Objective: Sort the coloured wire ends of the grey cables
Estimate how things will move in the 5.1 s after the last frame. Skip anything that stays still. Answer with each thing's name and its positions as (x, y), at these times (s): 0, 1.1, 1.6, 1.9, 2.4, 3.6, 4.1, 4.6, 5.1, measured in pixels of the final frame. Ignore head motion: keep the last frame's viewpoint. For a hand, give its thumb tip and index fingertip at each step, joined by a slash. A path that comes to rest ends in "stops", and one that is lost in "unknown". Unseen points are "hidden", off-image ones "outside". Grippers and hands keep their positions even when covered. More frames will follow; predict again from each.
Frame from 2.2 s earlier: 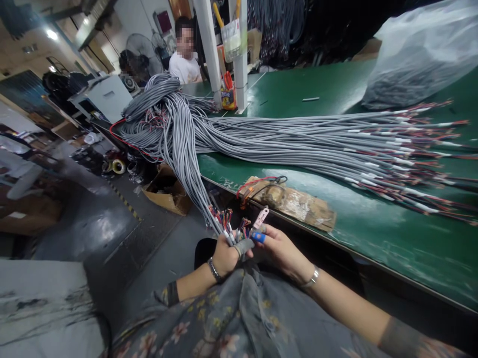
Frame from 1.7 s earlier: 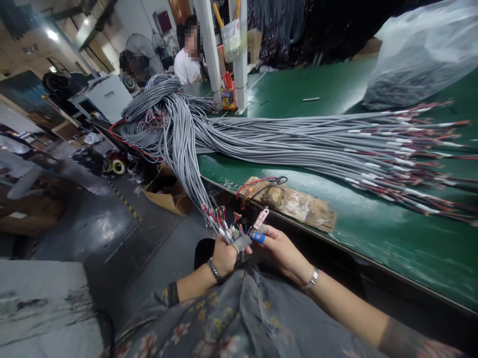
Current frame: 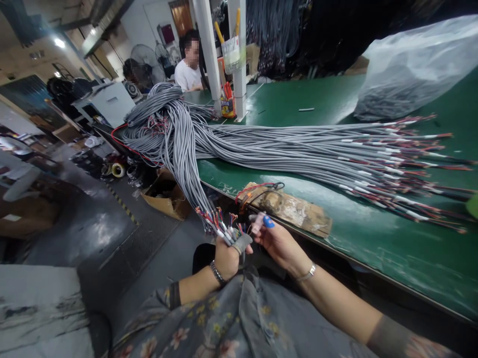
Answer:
bunch of grey cables with coloured wire ends: (228, 235) (224, 241) (222, 241) (227, 233) (230, 236) (251, 258) (196, 264) (210, 262) (190, 251)
right hand: (263, 217)/(256, 223) (264, 225)/(253, 230) (257, 226)/(259, 234) (265, 217)/(257, 231) (265, 212)/(254, 218) (262, 262)/(261, 262) (267, 263)/(264, 260) (239, 265)/(242, 270) (218, 262)/(218, 265)

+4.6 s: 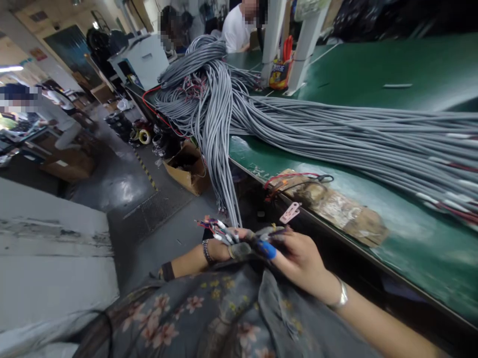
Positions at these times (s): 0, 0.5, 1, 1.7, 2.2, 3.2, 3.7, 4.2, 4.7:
bunch of grey cables with coloured wire ends: (228, 236) (207, 221) (192, 215) (230, 212) (254, 232) (244, 222) (250, 223) (245, 221) (254, 226)
left hand: (249, 250)/(258, 251) (226, 232)/(231, 228) (208, 211)/(215, 221) (250, 211)/(258, 218) (275, 242)/(263, 250) (263, 227)/(257, 235) (274, 236)/(260, 242) (265, 228)/(258, 239) (276, 245)/(260, 246)
right hand: (260, 246)/(260, 251) (233, 238)/(232, 241) (252, 226)/(249, 234) (246, 244)/(245, 248) (274, 236)/(272, 238) (267, 228)/(266, 232) (264, 225)/(265, 231) (280, 222)/(271, 228) (265, 230)/(267, 235)

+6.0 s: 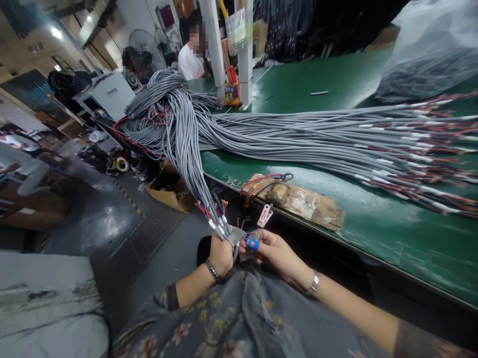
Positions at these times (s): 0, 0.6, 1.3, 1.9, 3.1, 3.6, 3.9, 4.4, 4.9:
bunch of grey cables with coloured wire ends: (223, 230) (233, 236) (226, 233) (229, 232) (239, 226) stops
left hand: (243, 228)/(242, 238) (252, 238)/(248, 247) (247, 235)/(244, 242) (250, 236)/(243, 244) (262, 233)/(255, 241) stops
right hand: (245, 241)/(249, 243) (249, 235)/(250, 239) (260, 227)/(259, 235) (255, 225)/(265, 237) (276, 204)/(259, 214) (270, 210)/(262, 220) (268, 211)/(261, 219) (271, 212)/(260, 212) (274, 208)/(259, 213)

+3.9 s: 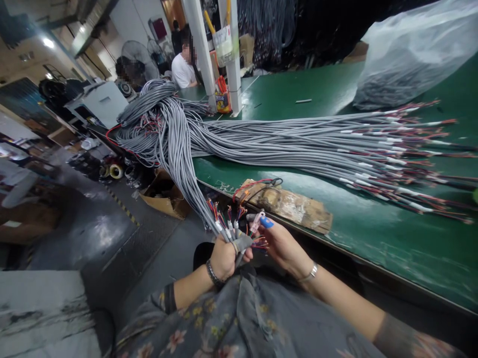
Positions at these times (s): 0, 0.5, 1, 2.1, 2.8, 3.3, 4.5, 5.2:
bunch of grey cables with coloured wire ends: (231, 232) (232, 231) (231, 233) (229, 238) (234, 243) (229, 240) stops
left hand: (252, 236)/(247, 244) (253, 236)/(248, 245) (253, 238)/(247, 247) (250, 237)/(247, 249) (257, 248)/(250, 257) (251, 243)/(246, 253) (255, 238)/(251, 249) (252, 236)/(251, 244)
right hand: (260, 217)/(253, 225) (263, 218)/(253, 218) (266, 213)/(251, 219) (267, 217)/(252, 227) (256, 242)/(256, 248) (247, 240)/(253, 245) (267, 211)/(252, 224) (261, 215)/(254, 228)

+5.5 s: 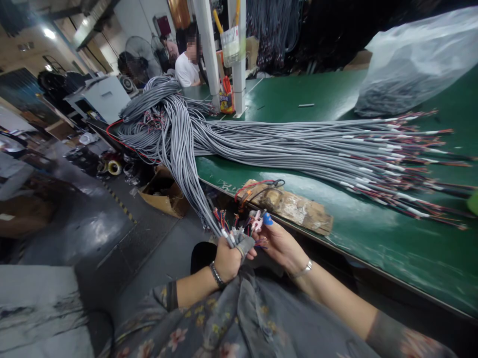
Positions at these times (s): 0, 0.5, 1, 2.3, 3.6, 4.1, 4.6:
bunch of grey cables with coloured wire ends: (234, 238) (229, 241) (240, 244) (231, 241) (226, 237) (223, 234) (234, 229)
left hand: (256, 237)/(251, 245) (252, 240)/(249, 250) (264, 254)/(254, 260) (254, 245)/(247, 250) (247, 239)/(241, 245) (244, 237)/(241, 246) (255, 239)/(249, 247)

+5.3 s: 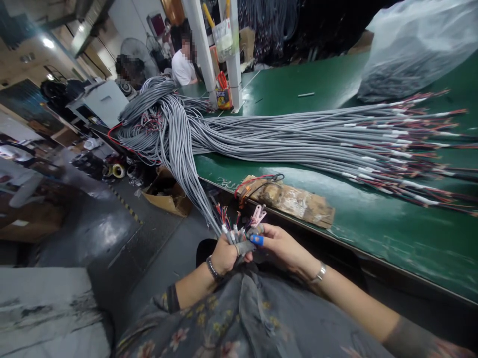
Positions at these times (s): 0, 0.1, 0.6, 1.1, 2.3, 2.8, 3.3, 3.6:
bunch of grey cables with coloured wire ends: (234, 236) (234, 236) (227, 230) (235, 226) (230, 227) (231, 227) (230, 237) (232, 238)
left hand: (257, 240)/(250, 251) (256, 240)/(250, 250) (250, 234)/(246, 244) (256, 233)/(251, 237) (251, 230)/(249, 238) (251, 232)/(247, 238) (252, 239)/(247, 250) (254, 243)/(248, 253)
right hand: (251, 238)/(251, 238) (251, 237)/(252, 239) (265, 217)/(256, 226) (266, 207)/(249, 219) (268, 209)/(254, 221) (266, 205)/(252, 214) (251, 237)/(253, 240) (246, 232)/(254, 239)

